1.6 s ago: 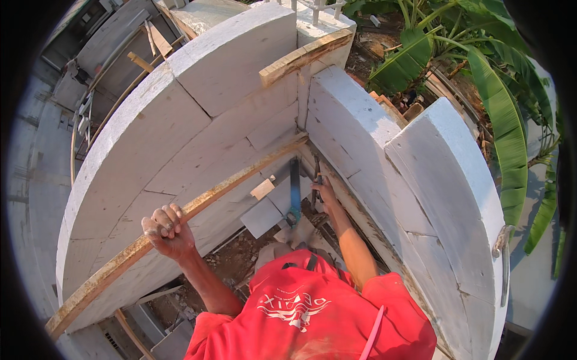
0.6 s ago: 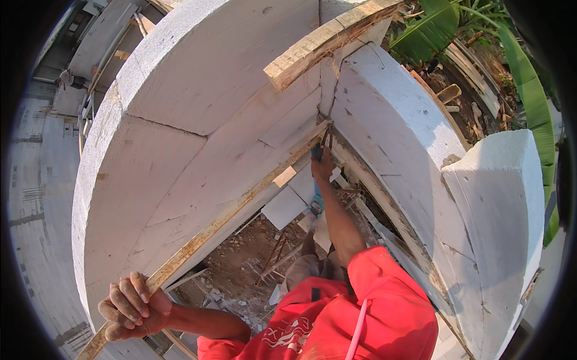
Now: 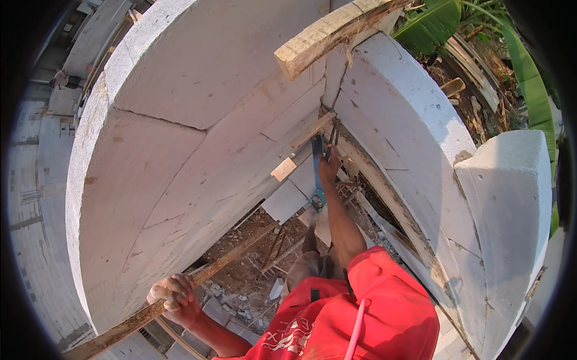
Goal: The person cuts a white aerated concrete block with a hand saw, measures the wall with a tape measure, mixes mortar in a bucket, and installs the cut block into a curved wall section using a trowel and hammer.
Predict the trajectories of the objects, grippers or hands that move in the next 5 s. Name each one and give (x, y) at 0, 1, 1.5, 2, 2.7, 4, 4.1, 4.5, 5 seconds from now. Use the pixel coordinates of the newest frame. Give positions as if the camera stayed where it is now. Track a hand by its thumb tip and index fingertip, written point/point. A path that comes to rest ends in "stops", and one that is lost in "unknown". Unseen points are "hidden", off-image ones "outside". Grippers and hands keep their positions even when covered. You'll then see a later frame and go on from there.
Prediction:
long rusty hollow metal bar: (200, 276) (203, 275) (198, 274) (203, 268) (199, 286) (174, 239) (178, 234) (223, 202) (212, 182)
black pincers with orange bands: (332, 142) (339, 142) (328, 140) (327, 165) (336, 155) (396, 109) (337, 73) (194, 110) (122, 75)
left hand: (169, 305)/(178, 302) (169, 291)/(176, 293) (159, 284)/(172, 289) (166, 280)/(178, 283) (165, 295)/(176, 299) (202, 237)/(210, 251) (208, 236)/(215, 249) (241, 209)/(243, 212) (235, 194)/(234, 192)
right hand: (320, 155)/(334, 145) (336, 154)/(345, 152) (325, 146)/(322, 153) (322, 166)/(322, 175) (332, 158)/(331, 158) (411, 209)/(434, 99) (372, 173)/(399, 64) (237, 171)/(252, 81) (149, 107)/(131, 41)

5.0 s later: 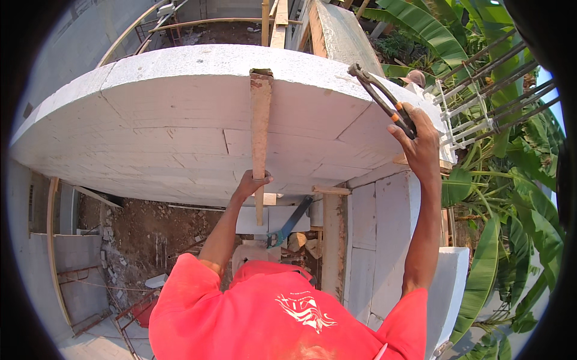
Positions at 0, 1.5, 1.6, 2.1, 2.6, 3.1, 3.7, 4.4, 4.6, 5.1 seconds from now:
black pincers with orange bands: (383, 99) (376, 91) (374, 90) stops
short wooden plank with nails: (442, 165) (423, 164) (423, 163) (429, 165) (431, 169) (432, 183) (469, 227) (399, 232) (386, 237) (386, 225)
claw hammer with metal handle: (442, 351) (442, 351) (442, 351) (442, 351) (442, 351) (442, 351) (442, 351) (442, 351) (442, 351) outside
left hand: (273, 179)/(269, 178) (379, 139)/(397, 105) (390, 129)/(412, 97) (384, 123)/(398, 94) (383, 122)/(399, 96) (387, 124)/(402, 101) (386, 125)/(401, 101) (385, 229)/(381, 216) (372, 242)/(371, 243) (367, 237)/(366, 229)
right hand: (388, 127)/(402, 105) (411, 167)/(403, 158) (412, 165)/(404, 156) (404, 142)/(400, 145) (407, 152)/(403, 154) (422, 175)/(418, 178) (449, 242)/(446, 230) (378, 281)/(359, 239) (357, 276)/(337, 249) outside/(451, 359)

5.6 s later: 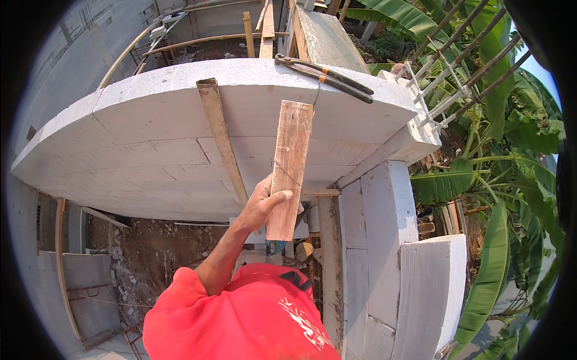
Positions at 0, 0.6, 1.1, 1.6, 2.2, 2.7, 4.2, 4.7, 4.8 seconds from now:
short wooden plank with nails: (289, 169) (275, 146) (281, 142) (279, 144) (277, 144) (277, 144) (285, 92) (269, 93) (272, 85)
claw hammer with metal handle: (467, 327) (499, 235) (355, 10) outside (324, 82) (342, 54) (378, 104) (358, 102) (357, 104)
left hand: (290, 192)/(294, 179) (275, 155)/(286, 142) (277, 150)/(288, 142) (276, 150)/(290, 142) (274, 149)/(288, 144) (273, 150)/(288, 145) (288, 109)/(288, 94) (269, 104)/(283, 101) (274, 96)/(283, 92)
right hand: outside (496, 249)/(507, 227) (359, 22)/outside outside (317, 81)/(298, 51) (327, 65)/(318, 30) (368, 100)/(371, 85) (342, 102)/(355, 78) (343, 103)/(351, 80)

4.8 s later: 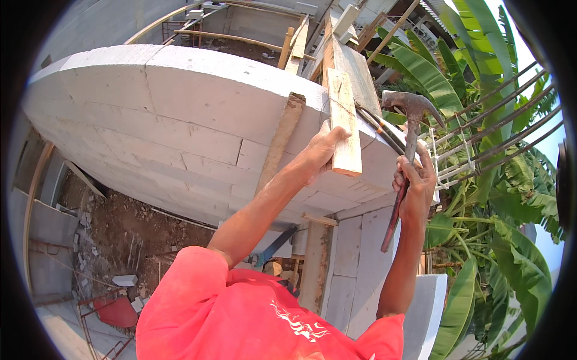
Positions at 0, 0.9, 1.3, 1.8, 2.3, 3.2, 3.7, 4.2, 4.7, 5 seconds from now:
short wooden plank with nails: (343, 121) (344, 105) (345, 105) (340, 104) (339, 105) (338, 106) (336, 102) (339, 103) (321, 23) (227, 34)
claw hammer with metal handle: (408, 162) (418, 64) (405, 64) (411, 65) (417, 38) (416, 65) (384, 102) (402, 114) (401, 228) (369, 265)
left hand: (348, 133)/(346, 129) (347, 114)/(336, 113) (346, 115)/(332, 104) (347, 117)/(355, 110) (343, 118)/(352, 109) (344, 117)/(353, 112) (341, 120)/(351, 112) (345, 118)/(354, 111) (304, 58)/(300, 5) (176, 25)/(214, 5)
right hand: (402, 160)/(408, 143) (406, 60)/(408, 41) (391, 57)/(388, 40) (393, 57)/(390, 41) (400, 37)/(400, 25) (394, 67)/(396, 45) (374, 92)/(367, 72) (393, 106)/(401, 84) (397, 230)/(410, 216) (369, 271)/(378, 260)

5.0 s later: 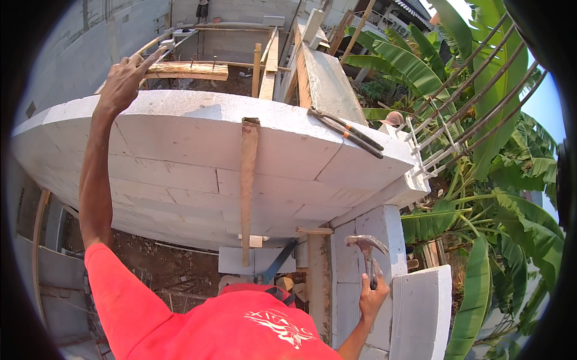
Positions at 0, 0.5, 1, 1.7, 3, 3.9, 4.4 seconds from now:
short wooden plank with nails: (180, 71) (176, 90) stops
claw hammer with metal handle: (370, 268) (358, 267) (344, 271) (350, 267) (306, 132) (309, 140) (309, 140)
left hand: (132, 72)/(162, 46) (137, 117)/(162, 80) (150, 118)/(167, 77) (165, 103)/(167, 70) (258, 181)/(246, 174) (242, 219)/(231, 203) (239, 246)/(233, 235)
right hand: (366, 277)/(374, 264) (354, 274)/(363, 260) (342, 275)/(347, 265) (346, 267)/(352, 262) (288, 124)/(290, 110) (297, 303)/(298, 300) (322, 312)/(325, 310)

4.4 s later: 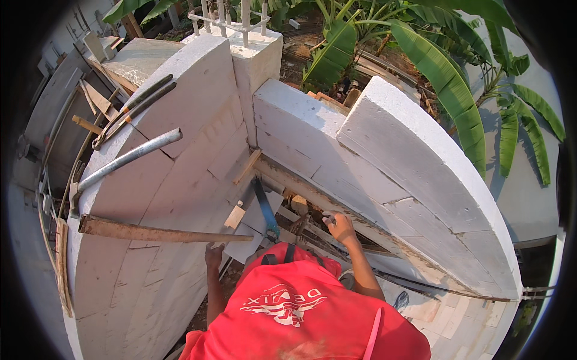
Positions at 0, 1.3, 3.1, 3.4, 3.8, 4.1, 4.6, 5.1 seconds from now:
left hand: (223, 245)/(212, 242) (227, 246)/(225, 244) (237, 249)/(235, 249) (235, 246)/(233, 248) (232, 252)/(232, 250) (232, 245)/(233, 244) (264, 220)/(264, 220) (306, 245)/(303, 245)
right hand: (324, 220)/(325, 213) (321, 232)/(318, 226) (322, 232)/(321, 227) (319, 228)/(319, 223) (321, 237)/(323, 231) (323, 264)/(327, 259) (328, 282)/(332, 277) (360, 298)/(360, 294)

